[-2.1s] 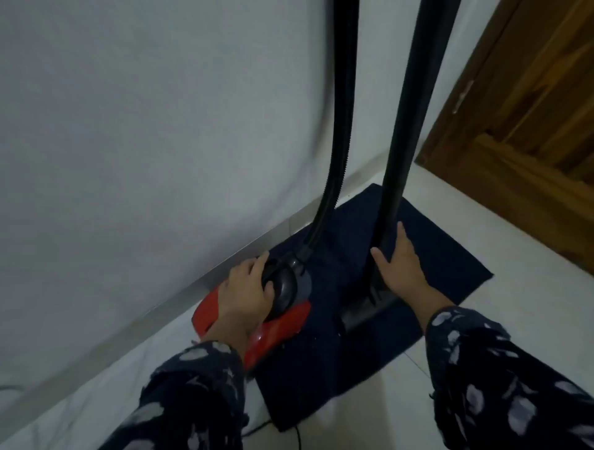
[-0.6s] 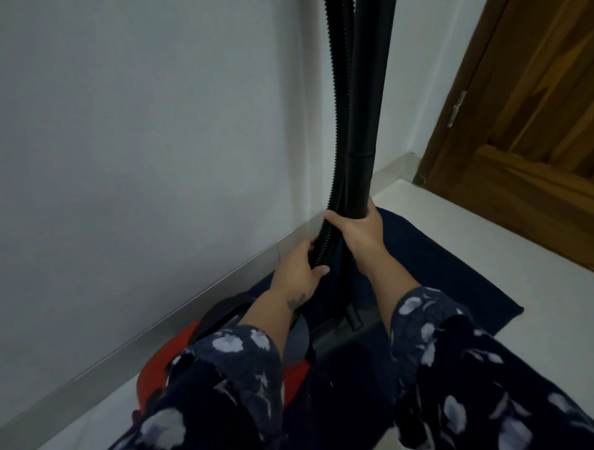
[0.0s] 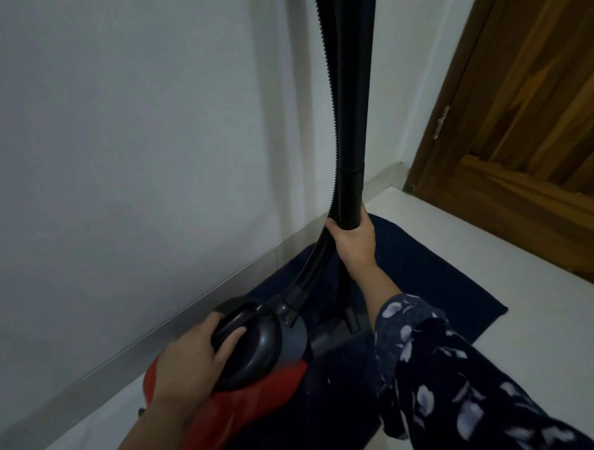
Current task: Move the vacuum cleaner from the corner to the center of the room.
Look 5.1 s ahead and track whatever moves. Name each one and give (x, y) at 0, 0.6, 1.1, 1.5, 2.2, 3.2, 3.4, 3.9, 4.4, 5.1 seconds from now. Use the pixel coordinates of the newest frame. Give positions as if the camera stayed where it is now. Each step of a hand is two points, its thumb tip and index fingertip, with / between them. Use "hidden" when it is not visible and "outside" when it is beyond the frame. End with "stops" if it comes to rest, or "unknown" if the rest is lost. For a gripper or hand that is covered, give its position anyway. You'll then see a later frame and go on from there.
red and black vacuum cleaner body: (234, 369) (240, 393) hidden hidden hidden hidden hidden hidden hidden hidden
black vacuum wand with floor nozzle: (351, 172) (378, 163) outside hidden hidden hidden hidden hidden hidden hidden
left hand: (244, 328)/(232, 315) (258, 330)/(261, 294) (267, 398)/(287, 266) unknown
right hand: (327, 221)/(348, 194) (345, 217)/(367, 194) (477, 101)/(512, 59) unknown

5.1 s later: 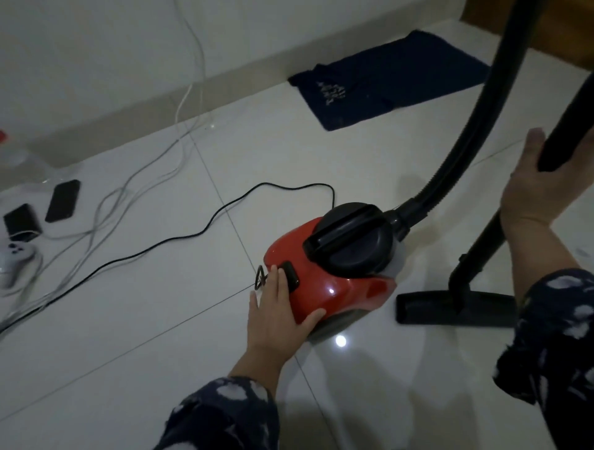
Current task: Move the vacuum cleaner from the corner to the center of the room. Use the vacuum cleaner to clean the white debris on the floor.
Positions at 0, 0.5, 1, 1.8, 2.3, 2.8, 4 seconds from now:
black vacuum wand with floor nozzle: (568, 135) (563, 142) outside outside outside outside outside
left hand: (322, 301)/(277, 261) (324, 308)/(288, 262) (321, 295)/(293, 256) outside outside unknown
right hand: (546, 127)/(587, 119) (547, 129)/(570, 129) (550, 130)/outside (534, 141)/outside outside outside outside

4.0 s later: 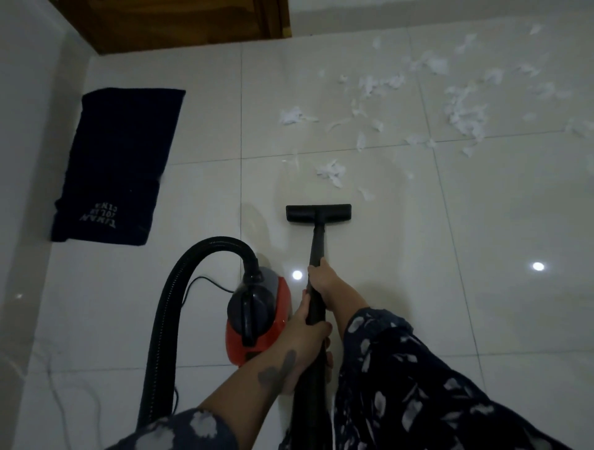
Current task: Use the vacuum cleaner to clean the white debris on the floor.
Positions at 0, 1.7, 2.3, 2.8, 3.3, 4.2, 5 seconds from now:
black vacuum wand with floor nozzle: (316, 292) (297, 142) (313, 81) (324, 58) (335, 47) (363, 71) (402, 117)
left hand: (328, 327)/(320, 279) (304, 144)/(291, 126) (319, 78)/(310, 59) (328, 49)/(323, 28) (347, 41)/(337, 20) (381, 49)/(363, 38) (435, 107)/(413, 91)
right hand: (310, 269)/(316, 259) (293, 132)/(298, 132) (310, 79)/(313, 82) (320, 54)/(323, 57) (330, 42)/(331, 43) (354, 69)/(354, 68) (386, 112)/(385, 107)

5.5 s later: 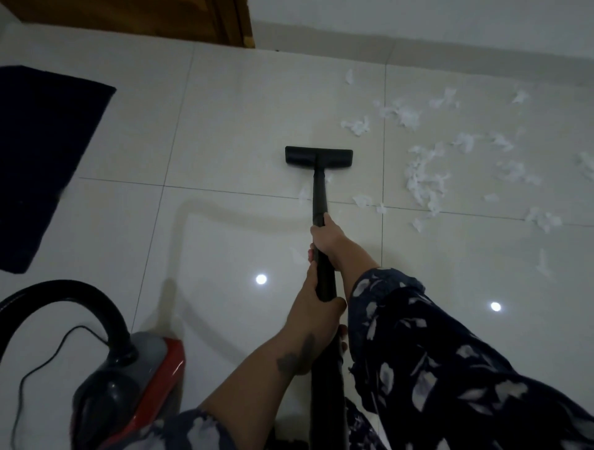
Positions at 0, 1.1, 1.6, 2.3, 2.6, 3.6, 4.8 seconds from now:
black vacuum wand with floor nozzle: (324, 262) outside outside outside outside (390, 330) (405, 188)
left hand: (345, 292)/(324, 241) outside outside outside outside (423, 385)/(409, 331) (436, 205)/(417, 171)
right hand: (314, 231)/(324, 212) (304, 397)/(318, 359) outside/(327, 427) outside/(358, 430) (364, 419)/(373, 382) (373, 281)/(384, 262) (390, 169)/(396, 152)

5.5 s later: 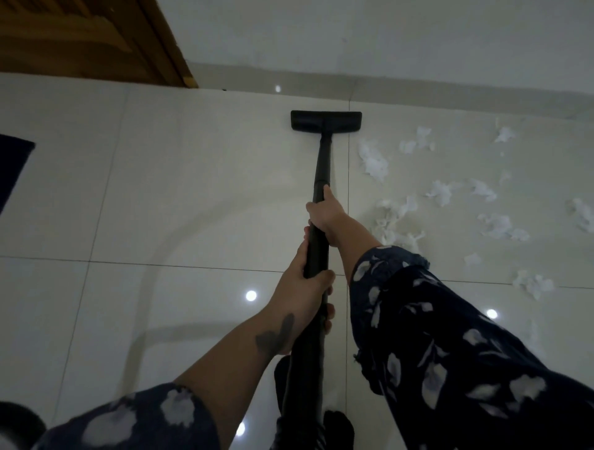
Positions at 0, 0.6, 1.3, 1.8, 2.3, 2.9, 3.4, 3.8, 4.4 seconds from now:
black vacuum wand with floor nozzle: (318, 241) (397, 267) (451, 375) outside outside outside outside outside outside
left hand: (333, 275)/(321, 226) (429, 307)/(407, 250) outside/(475, 380) outside outside outside outside outside outside
right hand: (311, 210)/(323, 187) (380, 230)/(389, 207) (427, 325)/(429, 288) (420, 401)/(426, 359) outside/(450, 422) outside outside outside outside

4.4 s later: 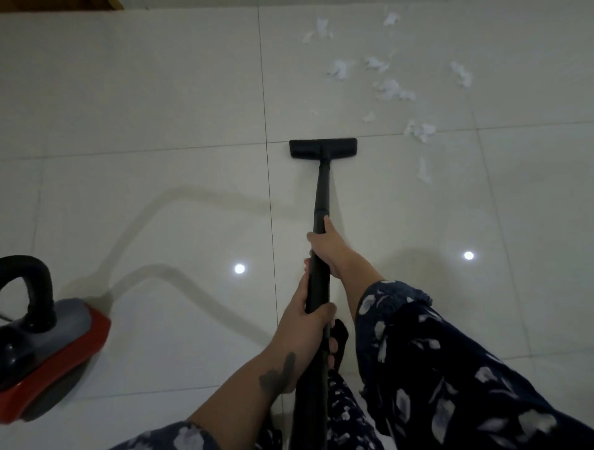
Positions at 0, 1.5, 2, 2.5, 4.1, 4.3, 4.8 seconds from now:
black vacuum wand with floor nozzle: (319, 267) (317, 98) (331, 46) (341, 29) (392, 92) (401, 117) (419, 158)
left hand: (334, 308)/(319, 256) (327, 97)/(319, 68) (344, 36)/(340, 14) (354, 19)/outside (413, 90)/(407, 59) (427, 116)/(416, 86) (454, 168)/(446, 133)
right hand: (309, 237)/(326, 215) (309, 91)/(320, 76) (324, 45)/(335, 30) (333, 22)/(342, 14) (383, 82)/(391, 71) (390, 111)/(402, 93) (405, 149)/(409, 128)

